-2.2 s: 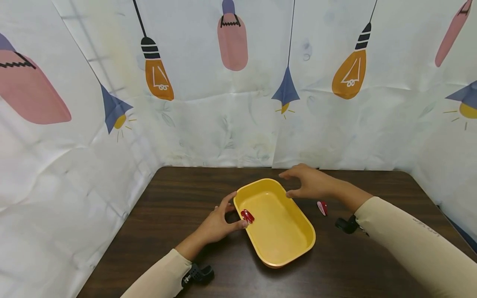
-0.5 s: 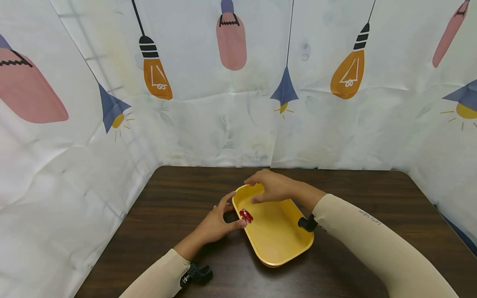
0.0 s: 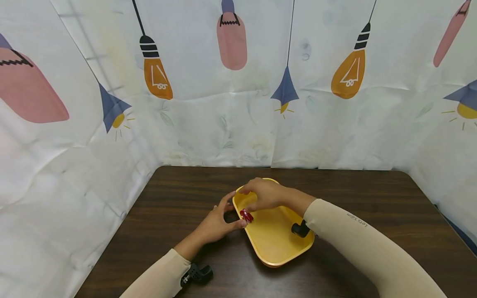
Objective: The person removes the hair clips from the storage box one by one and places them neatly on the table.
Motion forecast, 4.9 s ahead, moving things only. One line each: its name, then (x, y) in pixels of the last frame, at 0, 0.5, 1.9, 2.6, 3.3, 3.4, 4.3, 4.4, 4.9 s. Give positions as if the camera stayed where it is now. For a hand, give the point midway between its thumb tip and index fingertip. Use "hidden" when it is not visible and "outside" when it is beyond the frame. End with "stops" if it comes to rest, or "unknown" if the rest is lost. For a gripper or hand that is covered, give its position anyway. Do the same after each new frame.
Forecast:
red snap hair clip: (246, 215) (246, 215) (245, 215) (247, 204) (258, 194) (259, 193) (280, 189) (282, 188) (291, 187)
right hand: (234, 203) (235, 216) (236, 222) (239, 208) (249, 198) (251, 197) (270, 192) (273, 191) (283, 190)

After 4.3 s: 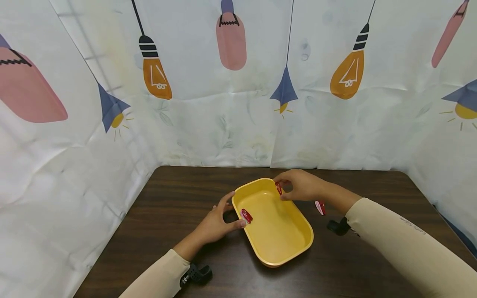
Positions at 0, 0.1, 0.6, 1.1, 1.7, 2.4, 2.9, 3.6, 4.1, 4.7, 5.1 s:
red snap hair clip: (279, 189) (281, 188) (290, 187) (299, 187) (311, 188) (322, 190) (328, 197) (328, 203) (327, 206) stops
right hand: (270, 192) (272, 191) (282, 190) (291, 189) (303, 190) (316, 192) (321, 198) (321, 206) stops

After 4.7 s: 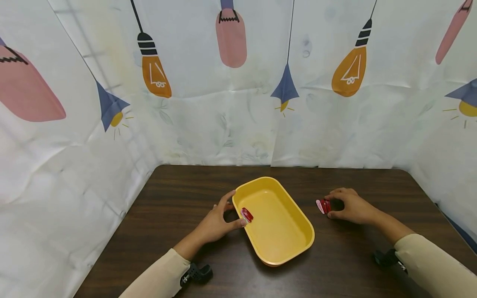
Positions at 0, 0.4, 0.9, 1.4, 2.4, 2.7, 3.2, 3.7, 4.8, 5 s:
right hand: (320, 209) (320, 207) (314, 195) (301, 191) (279, 190) (273, 188) (263, 188) (253, 189) (238, 205) (238, 209)

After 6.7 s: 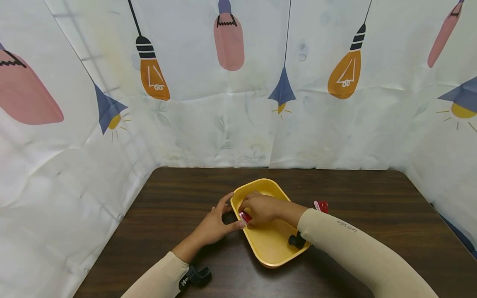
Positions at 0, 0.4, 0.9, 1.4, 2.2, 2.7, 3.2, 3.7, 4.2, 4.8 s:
red snap hair clip: (246, 216) (245, 211) (250, 201) (259, 195) (277, 192) (291, 193) (299, 192) (310, 191) (319, 192) (327, 196)
right hand: (236, 222) (237, 216) (241, 208) (250, 200) (268, 196) (283, 196) (291, 195) (302, 193) (312, 194) (320, 198)

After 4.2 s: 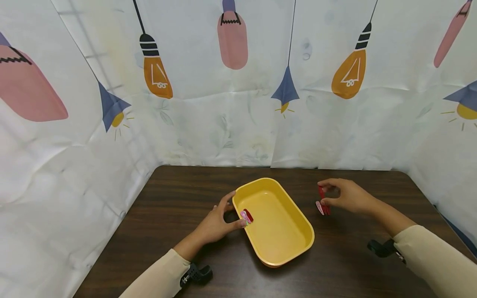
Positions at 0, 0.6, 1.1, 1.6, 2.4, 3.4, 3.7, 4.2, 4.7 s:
red snap hair clip: (322, 192) (329, 196) (332, 202) (331, 205) stops
right hand: (314, 194) (323, 198) (325, 204) (324, 207) (325, 210) (321, 201) (315, 196) (302, 193) (290, 192)

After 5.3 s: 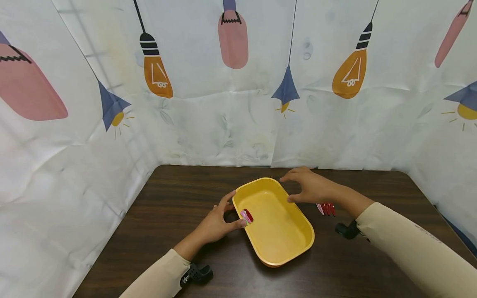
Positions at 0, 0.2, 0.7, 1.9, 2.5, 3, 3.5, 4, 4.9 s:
pink snap hair clip: (245, 216) (245, 216) (245, 216) (245, 216) (245, 216) (245, 216) (245, 216) (246, 216) (250, 205)
right hand: (277, 192) (273, 193) (262, 194) (243, 200) (240, 209) (239, 217) (238, 222) (239, 223) (242, 208)

